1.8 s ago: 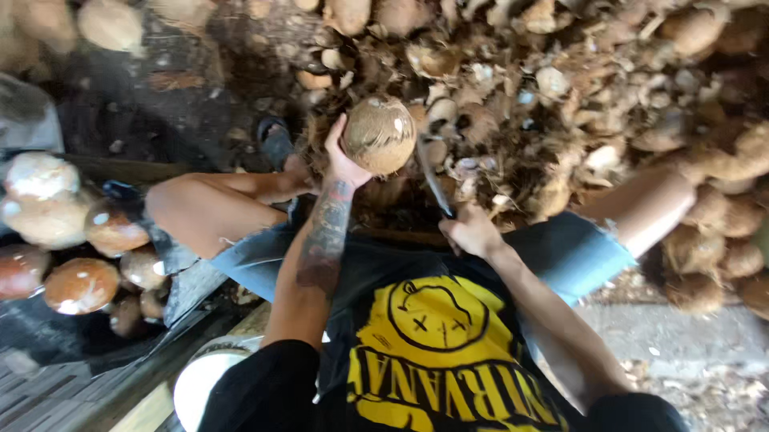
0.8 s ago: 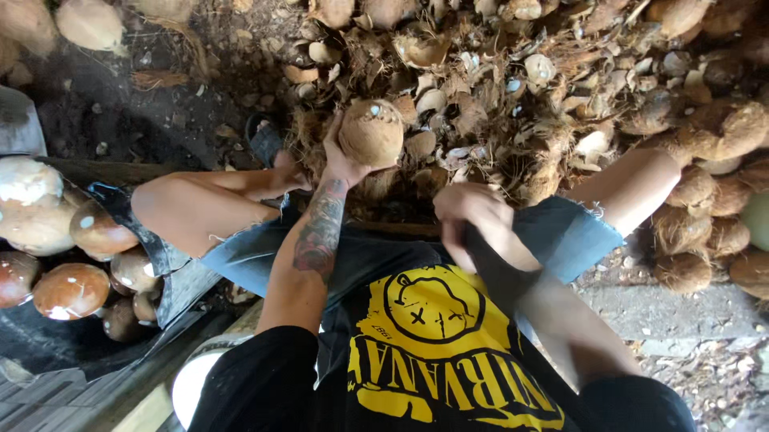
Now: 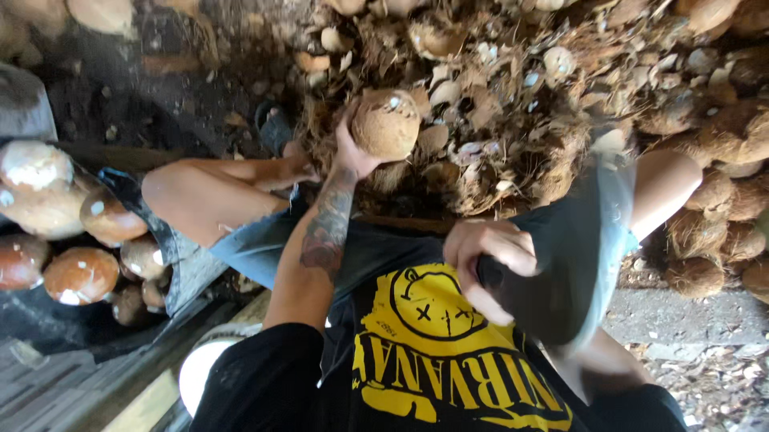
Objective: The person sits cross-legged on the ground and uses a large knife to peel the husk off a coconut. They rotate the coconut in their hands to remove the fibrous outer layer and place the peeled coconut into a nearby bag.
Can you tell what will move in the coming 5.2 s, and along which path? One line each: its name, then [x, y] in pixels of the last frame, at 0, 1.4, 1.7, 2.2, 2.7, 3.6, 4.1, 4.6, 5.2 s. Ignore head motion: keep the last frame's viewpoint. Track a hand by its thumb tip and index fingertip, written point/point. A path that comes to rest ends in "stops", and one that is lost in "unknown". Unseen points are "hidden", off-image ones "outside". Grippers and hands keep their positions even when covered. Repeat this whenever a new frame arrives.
brown coconut: [387, 124] [379, 124] [383, 121] [379, 108] [378, 107] [383, 111] [382, 118] [384, 127] [379, 119]
large curved knife: [571, 270] [433, 155] [501, 140] [441, 138] [446, 165] [416, 151] [434, 189] [583, 274] [492, 212]
left hand: [352, 100]/[381, 100] [344, 105]/[365, 101] [348, 106]/[367, 101] [340, 98]/[366, 89] [336, 101]/[361, 89] [340, 97]/[373, 91] [351, 103]/[371, 98] [362, 110]/[381, 111] [356, 104]/[364, 104]
right hand: [454, 257]/[453, 262] [446, 210]/[455, 211] [469, 202]/[475, 220] [442, 204]/[450, 228] [435, 209]/[440, 220] [432, 230]/[442, 238] [436, 223]/[441, 226] [452, 228]/[455, 237] [441, 231]/[438, 239]

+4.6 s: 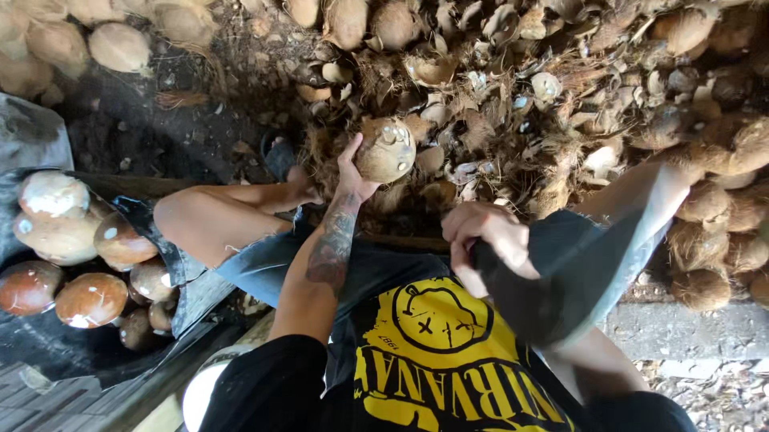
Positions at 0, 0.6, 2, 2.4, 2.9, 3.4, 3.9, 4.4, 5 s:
brown coconut: [384, 150] [380, 143] [382, 145] [380, 137] [391, 139] [383, 133] [379, 135] [378, 144] [382, 149]
large curved knife: [577, 282] [488, 226] [430, 172] [408, 172] [420, 184] [529, 216] [462, 170] [424, 162] [428, 172]
left hand: [364, 134]/[381, 135] [358, 129]/[366, 129] [350, 132]/[380, 133] [348, 124]/[374, 120] [364, 127]/[384, 119] [351, 122]/[375, 122] [342, 123]/[368, 124] [339, 136]/[361, 136] [359, 129]/[376, 128]
right hand: [450, 242]/[452, 249] [440, 245]/[437, 253] [441, 234]/[448, 233] [425, 247]/[426, 248] [418, 257]/[422, 262] [451, 287]/[459, 295] [451, 235]/[456, 241] [443, 230]/[455, 235] [453, 234]/[459, 233]

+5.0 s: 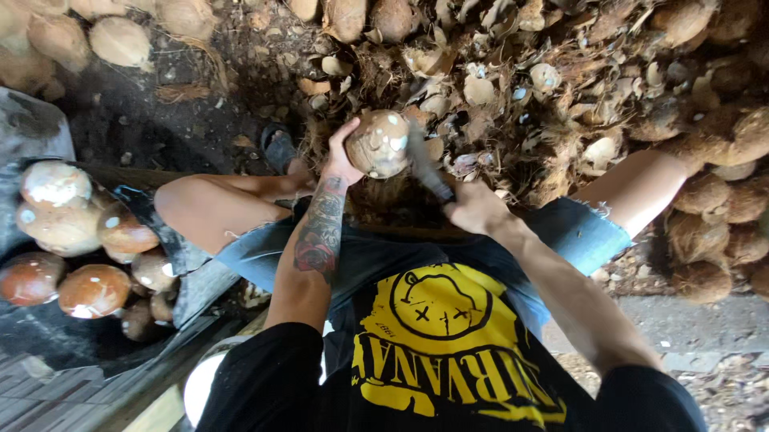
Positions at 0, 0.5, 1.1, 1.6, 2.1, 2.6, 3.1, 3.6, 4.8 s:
large curved knife: [424, 166] [431, 218] [592, 273] [483, 149] [448, 175] [416, 173] [599, 278] [475, 161] [457, 134]
left hand: [356, 124]/[373, 124] [361, 124]/[378, 132] [365, 128]/[381, 134] [344, 110]/[367, 114] [349, 118]/[374, 119] [353, 114]/[371, 119] [342, 112]/[365, 109] [351, 110]/[373, 115] [351, 115]/[370, 119]
right hand: [450, 227]/[455, 226] [451, 229]/[455, 224] [444, 235]/[447, 239] [442, 217]/[446, 232] [444, 218]/[448, 227] [435, 233]/[441, 225] [447, 249]/[451, 226] [451, 207]/[451, 212] [447, 217]/[449, 216]

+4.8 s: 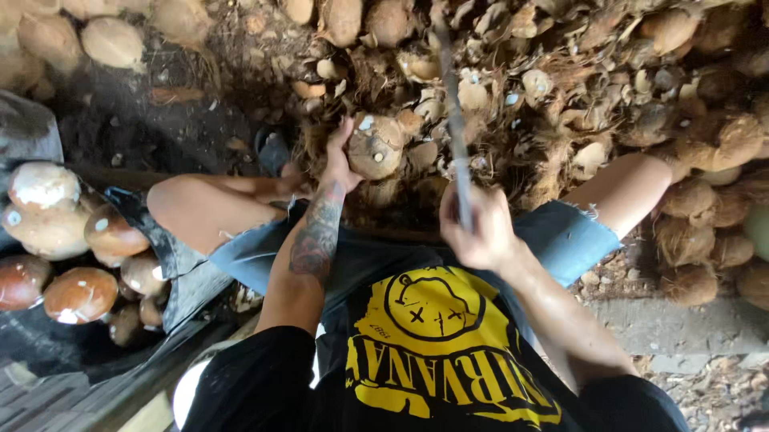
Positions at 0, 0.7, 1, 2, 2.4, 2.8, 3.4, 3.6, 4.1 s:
large curved knife: [455, 132] [555, 240] [438, 163] [417, 169] [541, 235] [441, 133] [425, 152] [483, 251] [443, 195]
left hand: [349, 113]/[367, 118] [352, 123]/[373, 125] [340, 113]/[365, 111] [357, 118]/[375, 126] [350, 120]/[370, 121] [344, 114]/[352, 117] [341, 118]/[357, 119] [358, 129]/[373, 133] [374, 126]/[384, 135]
right hand: [445, 215]/[447, 214] [444, 202]/[446, 222] [437, 210]/[452, 228] [443, 221]/[453, 227] [452, 227]/[451, 232] [453, 216]/[455, 214] [438, 227]/[444, 225] [441, 233]/[439, 233] [441, 238]/[444, 237]

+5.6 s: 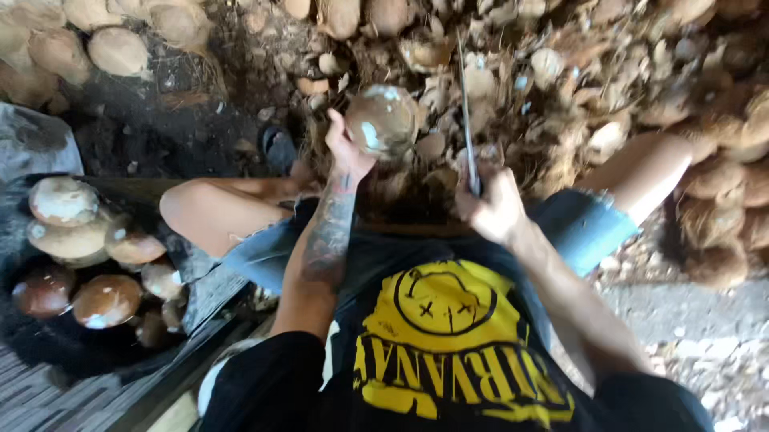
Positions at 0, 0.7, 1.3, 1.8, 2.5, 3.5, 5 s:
large curved knife: [466, 120] [494, 150] [423, 172] [422, 160] [397, 165] [517, 229] [459, 117]
left hand: [338, 108]/[370, 101] [353, 106]/[367, 105] [352, 115]/[371, 105] [352, 117]/[371, 111] [339, 98]/[372, 96] [348, 111]/[372, 110] [333, 110]/[354, 104]
right hand: [457, 197]/[466, 208] [450, 218]/[454, 215] [433, 235]/[439, 246] [441, 224]/[452, 229] [435, 226]/[443, 212] [446, 224]/[449, 227] [458, 183]/[462, 196]

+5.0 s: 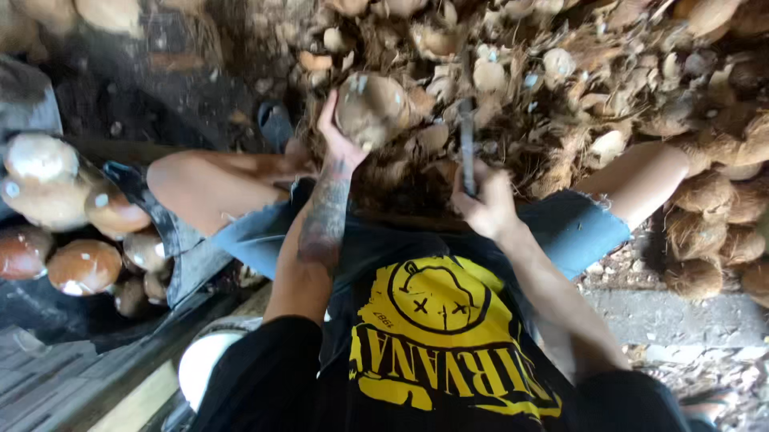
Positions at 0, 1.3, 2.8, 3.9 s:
brown coconut: [371, 110] [401, 128] [380, 129] [384, 124]
large curved knife: [466, 120] [460, 186] [536, 167] [451, 170]
left hand: [337, 99]/[359, 95] [372, 98]/[391, 91] [339, 106]/[368, 97] [344, 106]/[365, 101]
right hand: [459, 186]/[461, 200] [455, 259]/[461, 256] [460, 253]/[466, 269] [440, 214]/[445, 231]

